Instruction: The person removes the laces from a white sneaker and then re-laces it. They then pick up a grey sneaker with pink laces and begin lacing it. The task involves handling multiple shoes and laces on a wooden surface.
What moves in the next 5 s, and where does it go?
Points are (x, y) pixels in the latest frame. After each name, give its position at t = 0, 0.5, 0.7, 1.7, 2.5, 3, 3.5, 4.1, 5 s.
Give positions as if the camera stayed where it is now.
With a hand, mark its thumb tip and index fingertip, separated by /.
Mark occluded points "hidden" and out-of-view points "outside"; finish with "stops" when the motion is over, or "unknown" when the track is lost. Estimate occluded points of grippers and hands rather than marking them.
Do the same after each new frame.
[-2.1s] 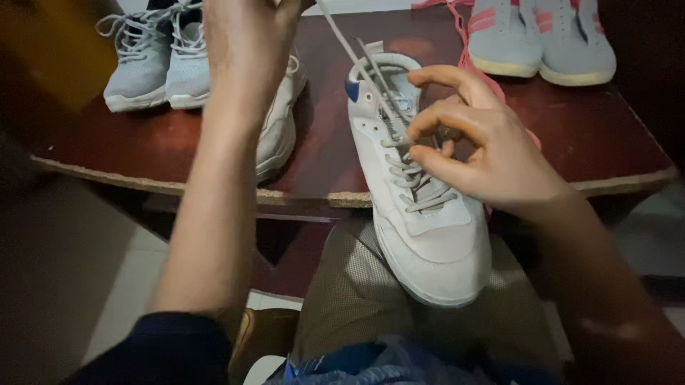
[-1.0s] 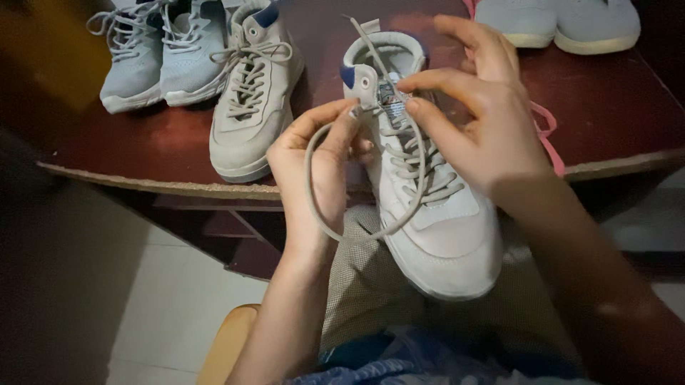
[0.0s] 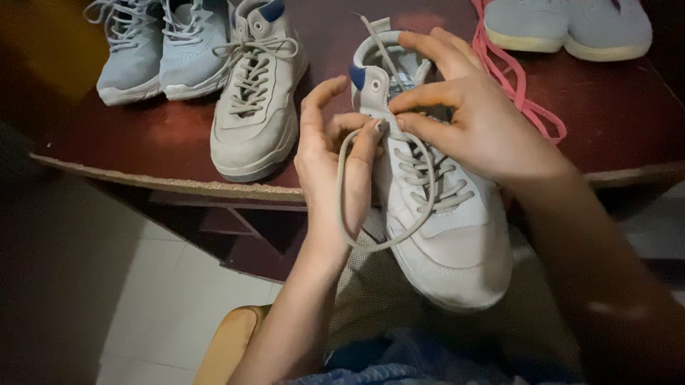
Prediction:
white high-top sneaker with blue trim: (436, 182) (438, 177) (438, 177) (437, 177) (433, 170) (441, 178) (403, 183) (407, 157) (425, 143)
beige shoelace: (412, 173) (411, 164) (412, 161) hidden (421, 139) (426, 145) (397, 150) (395, 114) (416, 113)
left hand: (372, 127)/(343, 85) (383, 131)/(339, 66) (400, 130)/(359, 33) (401, 134)/(366, 79) outside outside (382, 35)/(379, 39) outside/(336, 7) (358, 96)/(354, 49)
right hand: (402, 128)/(389, 112) (409, 111)/(407, 99) (415, 97)/(411, 85) unknown

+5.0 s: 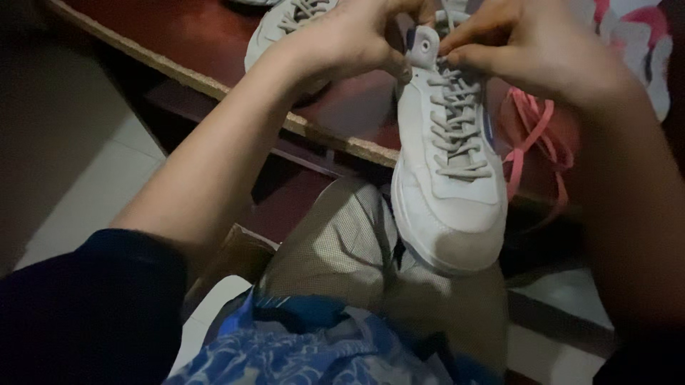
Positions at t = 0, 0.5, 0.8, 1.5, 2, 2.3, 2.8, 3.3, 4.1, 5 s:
beige shoelace: (456, 112) (459, 115) (462, 107) (457, 122) (453, 122) (456, 123) (454, 124) (452, 120) (447, 113) (437, 141)
left hand: (408, 73)/(426, 22) (404, 77)/(396, 62) (407, 73)/(409, 64) (408, 71)/(413, 68) (392, 71)/(395, 62) (416, 78)/(408, 73) (401, 84)/(400, 81) (367, 84)/(365, 82) (346, 113)/(355, 114) (344, 236)/(340, 241)
right hand: (455, 61)/(446, 46) (456, 65)/(461, 55) (479, 67)/(489, 69) (453, 69)/(461, 87) (440, 72)/(440, 51) (442, 76)/(439, 55) (440, 75)/(442, 54) (467, 65)/(463, 64) (528, 40)/(502, 58) (494, 41)/(492, 61)

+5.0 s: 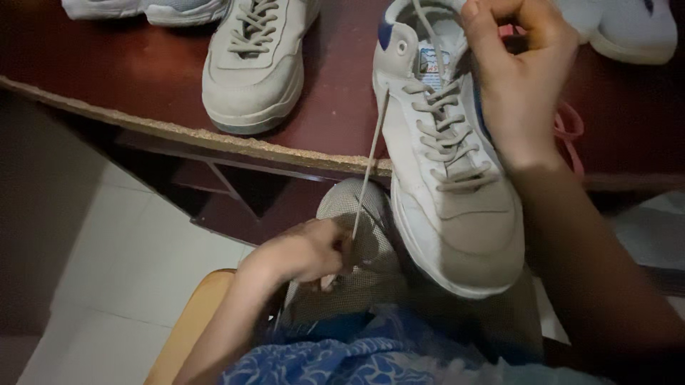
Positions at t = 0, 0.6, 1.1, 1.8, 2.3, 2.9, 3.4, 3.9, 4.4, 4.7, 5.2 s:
beige shoelace: (426, 134) (444, 130) (440, 133) (446, 120) (454, 131) (451, 116) (434, 119) (439, 129) (441, 142) (443, 146) (444, 135)
left hand: (342, 265)/(339, 269) (427, 7)/outside (419, 11)/outside (408, 37)/(429, 0) (463, 18)/outside outside outside outside (442, 38)/(450, 39) (444, 62)/(445, 54) (450, 61)/(447, 52)
right hand: (474, 6)/(475, 31) (489, 17)/(476, 9) (486, 35)/(478, 29) (499, 36)/(495, 14) (494, 39)/(492, 3) (493, 57)/(494, 7) (496, 61)/(490, 32) (489, 61)/(497, 30) (504, 41)/(500, 15) (502, 41)/(504, 13) (490, 67)/(499, 44)

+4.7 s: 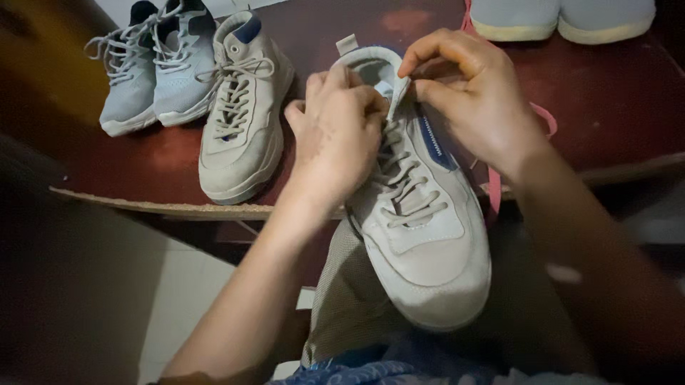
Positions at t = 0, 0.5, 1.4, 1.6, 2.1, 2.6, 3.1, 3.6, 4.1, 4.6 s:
white high-top sneaker with blue trim: (415, 192) (415, 186) (408, 189) (409, 190) (406, 193) (402, 195) (401, 191) (400, 196) (392, 192) (380, 205)
beige shoelace: (402, 180) (402, 170) (395, 169) (395, 170) (394, 165) (397, 160) (393, 168) (390, 170) (382, 167) (393, 160)
left hand: (377, 113)/(378, 105) (383, 110)/(380, 103) (385, 109)/(378, 113) (388, 113)/(378, 117) (360, 87)/(377, 85) (333, 86)/(356, 83) (320, 151)/(313, 127) (321, 139)/(320, 154) (306, 136)/(318, 148) (394, 167)/(371, 132)
right hand: (416, 85)/(405, 67) (417, 106)/(417, 86) (415, 121)/(416, 107) (415, 121)/(415, 108) (452, 95)/(451, 87) (618, 44)/(584, 44) (473, 70)/(451, 125) (440, 87)/(436, 113) (434, 101)/(419, 129) (391, 103)/(360, 126)

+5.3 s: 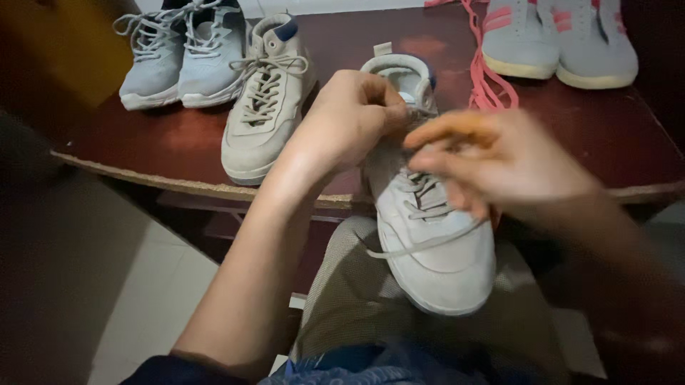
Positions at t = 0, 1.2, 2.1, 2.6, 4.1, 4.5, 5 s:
white high-top sneaker with blue trim: (426, 190) (435, 193) (432, 199) (438, 202) (432, 203) (429, 197) (426, 196)
beige shoelace: (422, 184) (439, 171) (435, 168) (435, 172) (426, 174) (425, 179) (420, 169)
left hand: (406, 109)/(401, 123) (421, 145)/(420, 124) (415, 130)/(427, 134) (406, 137)/(409, 150) (388, 130)/(394, 148) (397, 138)/(423, 146) (405, 140)/(404, 157)
right hand: (424, 162)/(417, 153) (475, 78)/(485, 68) (480, 138)/(467, 154) (534, 119)/(516, 129) (483, 158)/(473, 148) (434, 187)/(425, 171) (418, 109)/(403, 108)

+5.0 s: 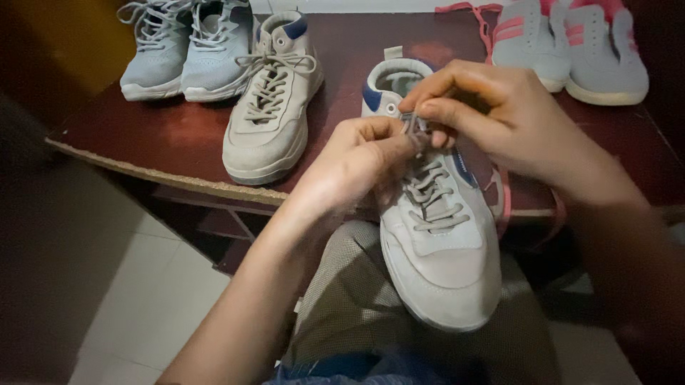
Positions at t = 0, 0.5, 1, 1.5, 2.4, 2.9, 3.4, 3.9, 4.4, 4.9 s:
left hand: (411, 139)/(410, 157) (409, 130)/(408, 138) (401, 121)/(385, 99) (411, 145)/(405, 112) (410, 141)/(425, 140) (391, 130)/(390, 131) (382, 134)/(381, 132) (377, 147)/(376, 149) (366, 175)/(336, 146) (289, 145)/(237, 94)
right hand: (427, 109)/(412, 107) (413, 99)/(407, 100) (403, 91)/(394, 90) (403, 65)/(396, 65) (438, 138)/(435, 129) (454, 118)/(463, 105) (475, 127)/(492, 108) (468, 128)/(477, 116) (502, 155)/(500, 144) (442, 188)/(461, 164)

